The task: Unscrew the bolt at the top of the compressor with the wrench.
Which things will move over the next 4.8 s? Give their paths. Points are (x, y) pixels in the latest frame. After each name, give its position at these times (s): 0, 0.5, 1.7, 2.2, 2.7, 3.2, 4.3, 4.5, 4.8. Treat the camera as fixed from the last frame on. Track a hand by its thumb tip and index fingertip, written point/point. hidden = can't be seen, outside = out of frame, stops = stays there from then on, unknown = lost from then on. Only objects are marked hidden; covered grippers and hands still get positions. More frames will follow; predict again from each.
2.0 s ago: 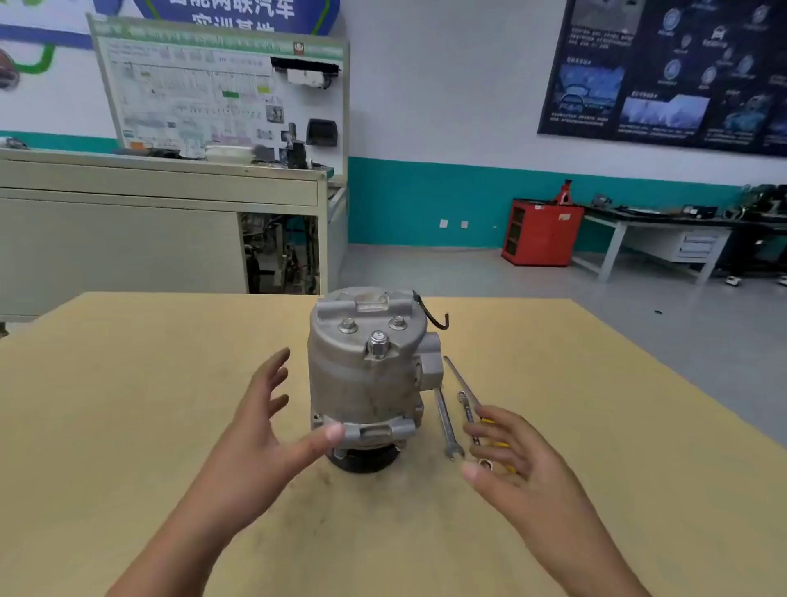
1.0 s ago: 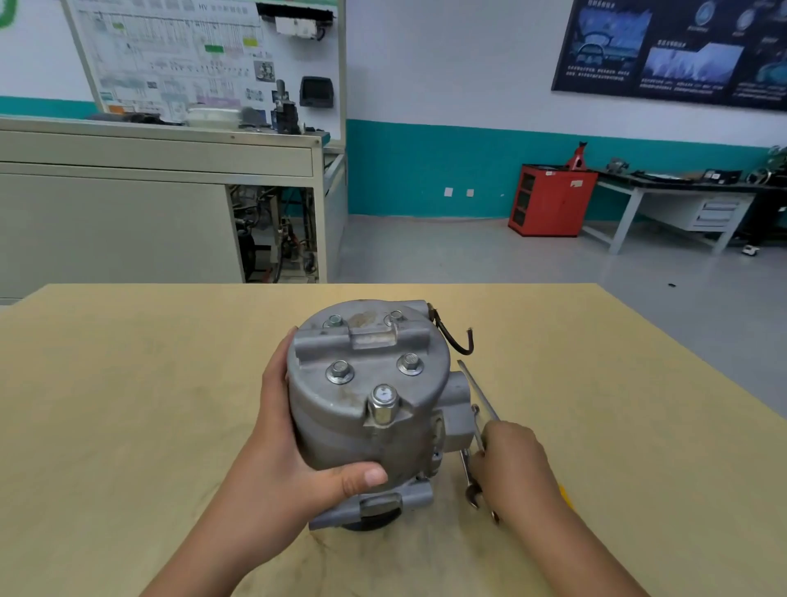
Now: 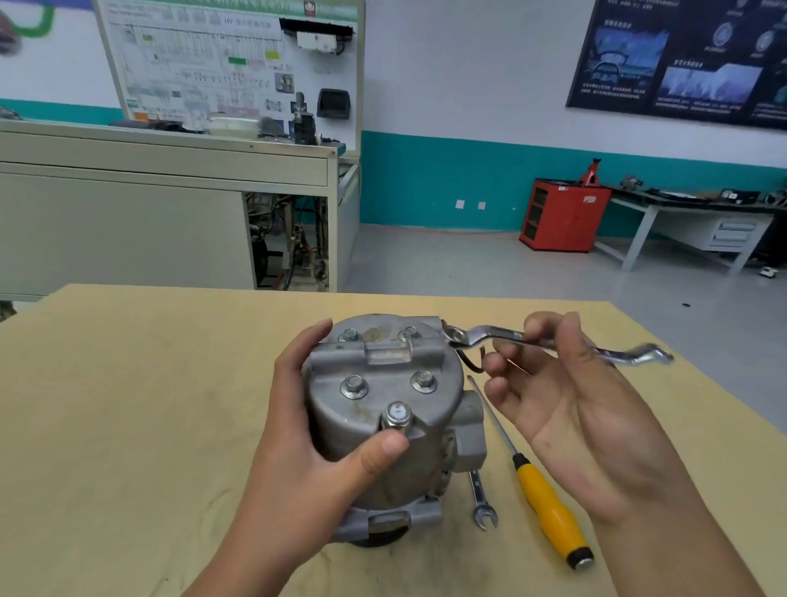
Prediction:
grey metal compressor: (386, 425) (382, 422) (385, 412) (396, 409) (407, 414) (406, 409) (408, 418) stops
double-ended ring wrench: (556, 345) (556, 416) (542, 376) (533, 352) (544, 362) (591, 327) (546, 345) (586, 374) (561, 433)
hex bolt with washer: (423, 380) (423, 380) (420, 361) (437, 374) (448, 368) stops
left hand: (418, 461)/(344, 320) (418, 458)/(347, 334) (440, 432)/(351, 329) (442, 444)/(361, 325) (481, 448)/(387, 341) (478, 460)/(385, 339) (466, 460)/(374, 346) stops
right hand: (560, 309)/(524, 330) (480, 374)/(467, 388) (603, 303)/(574, 347) (595, 272)/(570, 314) (506, 327)/(483, 360) (528, 304)/(531, 315) (507, 330)/(498, 338) (525, 349)/(517, 359) (497, 377)/(486, 381)

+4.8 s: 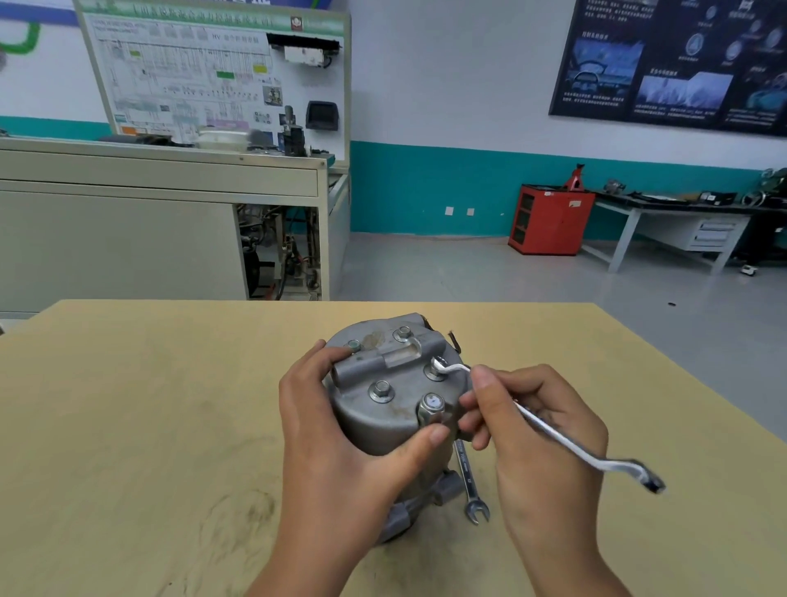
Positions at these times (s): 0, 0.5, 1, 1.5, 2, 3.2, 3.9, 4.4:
double-ended ring wrench: (539, 422) (530, 365) (537, 302) (522, 440) (506, 447) (536, 295) (519, 395) (499, 394)
hex bolt with washer: (435, 369) (437, 367) (435, 367) (435, 368) (434, 366) (445, 349) stops
left hand: (453, 452)/(363, 350) (451, 454)/(367, 350) (454, 454)/(365, 351) (451, 450)/(364, 348) (451, 450)/(366, 349) (504, 440)/(437, 376) (463, 431)/(418, 353) (465, 431)/(427, 351)
right hand: (479, 374)/(470, 378) (483, 361)/(479, 372) (520, 286)/(537, 303) (480, 375)/(494, 420) (478, 391)/(481, 431) (525, 271)/(536, 295) (485, 366)/(512, 397) (466, 372)/(496, 400)

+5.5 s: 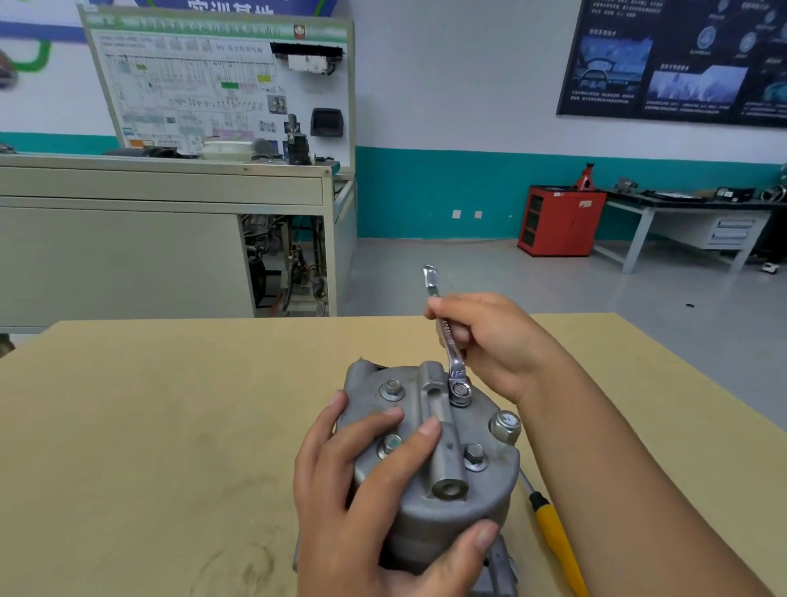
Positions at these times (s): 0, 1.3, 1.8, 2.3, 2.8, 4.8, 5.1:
grey metal compressor: (424, 476) (427, 496) (425, 478) (430, 490) (430, 502) hidden (428, 474)
double-ended ring wrench: (445, 332) (563, 406) (428, 337) (500, 306) (597, 404) (446, 340) (501, 300)
right hand: (424, 303)/(426, 320) (556, 399)/(595, 435) (393, 310)/(398, 337) (480, 281)/(480, 296) (530, 375)/(538, 374) (423, 303)/(413, 313) (478, 266)/(489, 285)

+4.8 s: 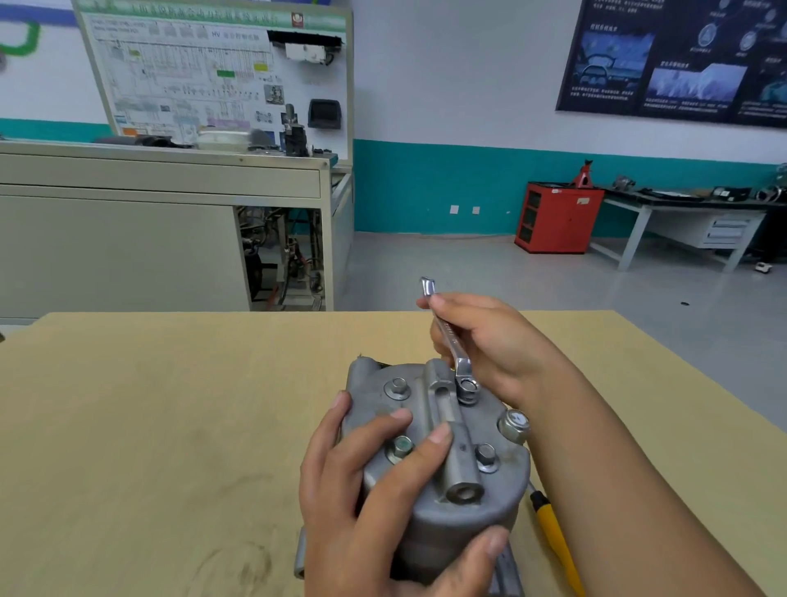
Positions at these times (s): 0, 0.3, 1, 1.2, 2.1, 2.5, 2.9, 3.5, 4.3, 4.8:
grey metal compressor: hidden (434, 478) (433, 500) (433, 501) (436, 486) (438, 497) (438, 510) (435, 510) (437, 491) (436, 488)
double-ended ring wrench: (449, 337) (507, 296) (554, 474) (525, 481) (446, 327) (526, 306) (578, 462) (527, 474) (452, 333) (524, 297)
hex bolt with washer: (467, 390) (469, 390) (479, 409) (478, 408) (468, 390) (474, 397) (480, 409) (480, 418) (465, 387) (468, 392)
right hand: (425, 299)/(415, 308) (483, 261)/(494, 281) (497, 429)/(499, 429) (479, 428)/(480, 448) (423, 290)/(421, 317) (524, 283)/(527, 303) (520, 405)/(545, 447) (485, 433)/(526, 487) (435, 318)/(421, 330) (512, 275)/(516, 293)

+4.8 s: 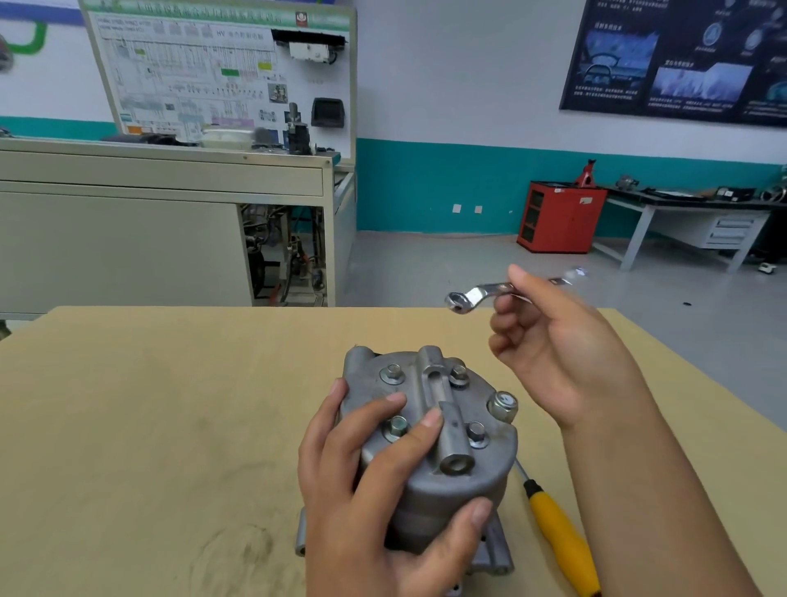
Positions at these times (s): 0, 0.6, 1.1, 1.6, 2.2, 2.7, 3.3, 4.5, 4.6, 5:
grey metal compressor: (428, 462) (427, 474) (426, 472) (426, 473) (428, 465) (427, 465) (424, 480) (428, 473) (428, 471) (424, 464)
double-ended ring wrench: (516, 288) (569, 394) (493, 452) (507, 448) (478, 334) (487, 281) (580, 374) (570, 398) (552, 376) (436, 324)
right hand: (505, 267)/(508, 285) (487, 333)/(503, 386) (436, 414)/(451, 414) (473, 419)/(455, 420) (473, 318)/(459, 328) (478, 263)/(479, 277) (509, 353)/(516, 355) (547, 405)/(527, 389) (549, 376)/(548, 372) (420, 303)/(407, 321)

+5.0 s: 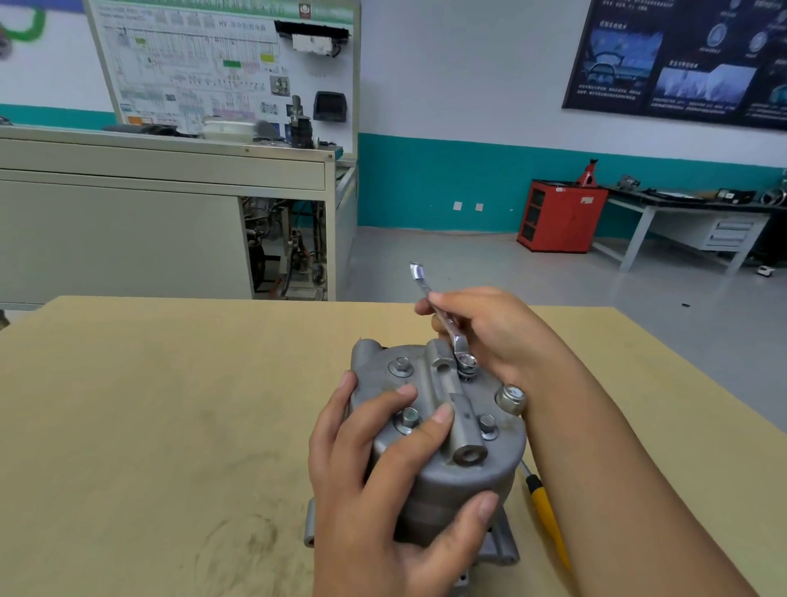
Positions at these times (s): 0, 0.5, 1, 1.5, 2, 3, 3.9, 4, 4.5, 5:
grey metal compressor: (435, 454) (435, 457) (435, 473) (435, 466) (417, 469) (387, 501) stops
double-ended ring wrench: (443, 318) (571, 316) (527, 442) (557, 368) (433, 311) (533, 414) (531, 374) (494, 332) (403, 302) (562, 377)
hex bolt with washer: (467, 366) (467, 368) (472, 376) (465, 364) (450, 364) (415, 379) (421, 369) (424, 363) (425, 359) (419, 380)
left hand: (503, 483)/(457, 403) (500, 483)/(455, 404) (500, 496)/(457, 405) (495, 496)/(454, 412) (478, 502)/(431, 414) (455, 531)/(402, 436) (450, 534)/(401, 440) (450, 533)/(402, 440) (441, 526)/(395, 434) (439, 523)/(398, 437)
right hand: (427, 297)/(415, 315) (547, 282)/(549, 315) (494, 396)/(508, 438) (544, 363)/(549, 366) (419, 291)/(409, 313) (453, 377)/(463, 396) (498, 372)/(487, 365) (477, 334)/(480, 341) (392, 279)/(387, 303) (467, 321)/(498, 352)

